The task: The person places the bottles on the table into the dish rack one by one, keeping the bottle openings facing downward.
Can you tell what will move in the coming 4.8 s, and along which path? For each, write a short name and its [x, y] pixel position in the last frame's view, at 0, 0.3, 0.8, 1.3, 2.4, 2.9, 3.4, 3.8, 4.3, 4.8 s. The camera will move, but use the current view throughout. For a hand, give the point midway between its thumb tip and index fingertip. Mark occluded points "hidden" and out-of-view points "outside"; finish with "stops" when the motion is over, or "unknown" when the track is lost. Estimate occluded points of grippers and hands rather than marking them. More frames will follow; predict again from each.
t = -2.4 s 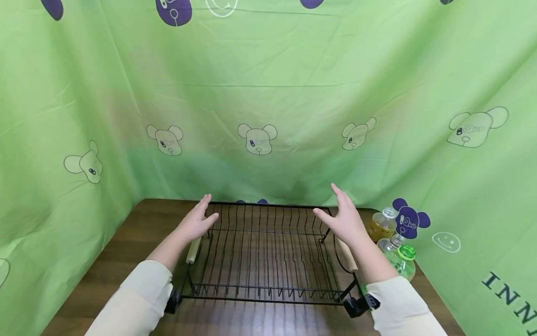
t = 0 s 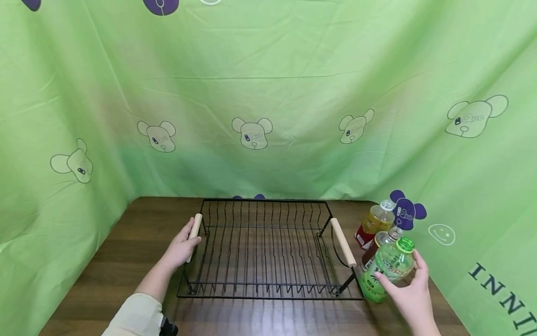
green tea plastic bottle: [387, 271] [387, 270] [389, 261] [387, 238] [339, 206] [324, 204] [309, 209] [294, 216] [282, 225] [272, 229]
right hand: [411, 262] [409, 262] [415, 252] [414, 227] [356, 193] [335, 191] [316, 197] [301, 206] [285, 217] [276, 226]

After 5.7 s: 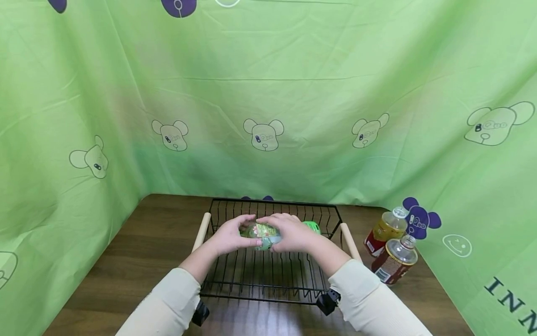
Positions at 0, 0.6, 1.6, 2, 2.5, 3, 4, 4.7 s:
green tea plastic bottle: [279, 235] [273, 227] [262, 212] [263, 207] [269, 207] [268, 206] [251, 212] [246, 214]
left hand: [273, 228] [270, 227] [256, 218] [257, 216] [264, 219] [253, 215] [220, 223] [220, 224]
right hand: [278, 235] [280, 227] [306, 198] [309, 195] [307, 194] [304, 189] [275, 188] [268, 190]

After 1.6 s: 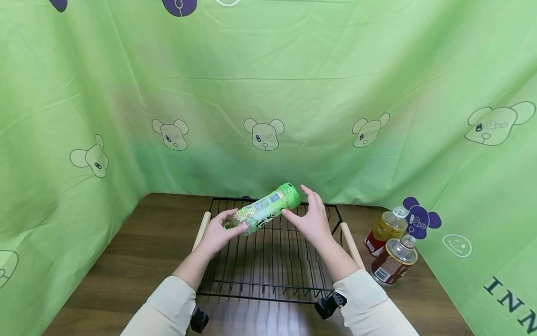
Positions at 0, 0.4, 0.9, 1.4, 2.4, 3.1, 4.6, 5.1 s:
green tea plastic bottle: [262, 211] [264, 207] [269, 206] [268, 205] [251, 211] [246, 214] stops
left hand: [256, 217] [258, 215] [264, 218] [253, 215] [220, 223] stops
right hand: [306, 197] [309, 195] [307, 193] [304, 188] [275, 188] [268, 190] [267, 194] [270, 195]

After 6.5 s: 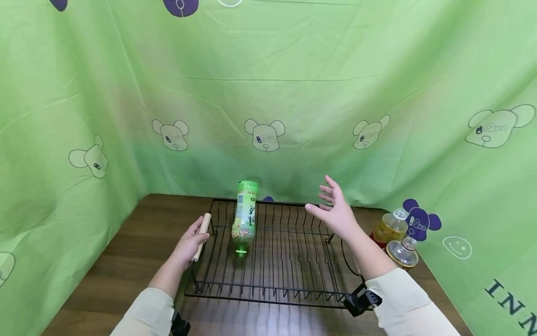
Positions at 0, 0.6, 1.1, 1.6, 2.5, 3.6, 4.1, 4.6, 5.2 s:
clear bottle with brown label: [400, 256] [400, 256] [400, 256] [400, 256] [400, 256] [403, 265] [404, 260] [399, 249] [381, 235]

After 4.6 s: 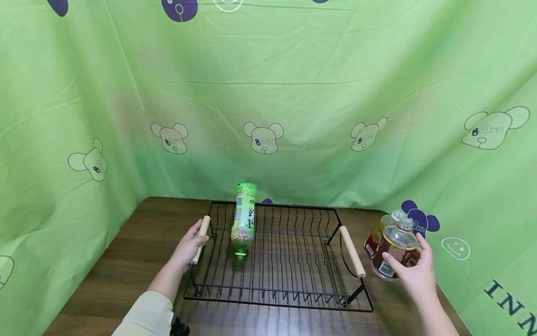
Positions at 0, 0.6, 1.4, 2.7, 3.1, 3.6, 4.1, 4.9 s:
clear bottle with brown label: [396, 248] [378, 234] [350, 215] [294, 222] [284, 229] [277, 233] [272, 236] [271, 232]
left hand: [219, 228] [219, 228] [219, 227] [227, 214] [250, 207] [272, 214] [277, 225] [273, 227]
right hand: [418, 244] [397, 225] [365, 207] [305, 219] [294, 225] [286, 231] [283, 235] [286, 224]

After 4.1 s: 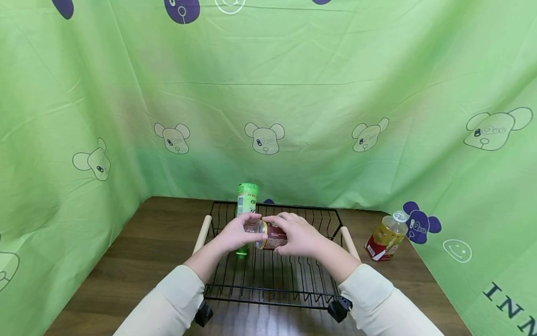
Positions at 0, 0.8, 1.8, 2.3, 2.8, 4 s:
clear bottle with brown label: [272, 235] [271, 231] [264, 211] [269, 211] [275, 213] [278, 214]
left hand: [278, 225] [274, 226] [262, 215] [268, 219] [275, 226] [226, 219]
right hand: [283, 234] [287, 224] [307, 207] [306, 205] [306, 204] [302, 197]

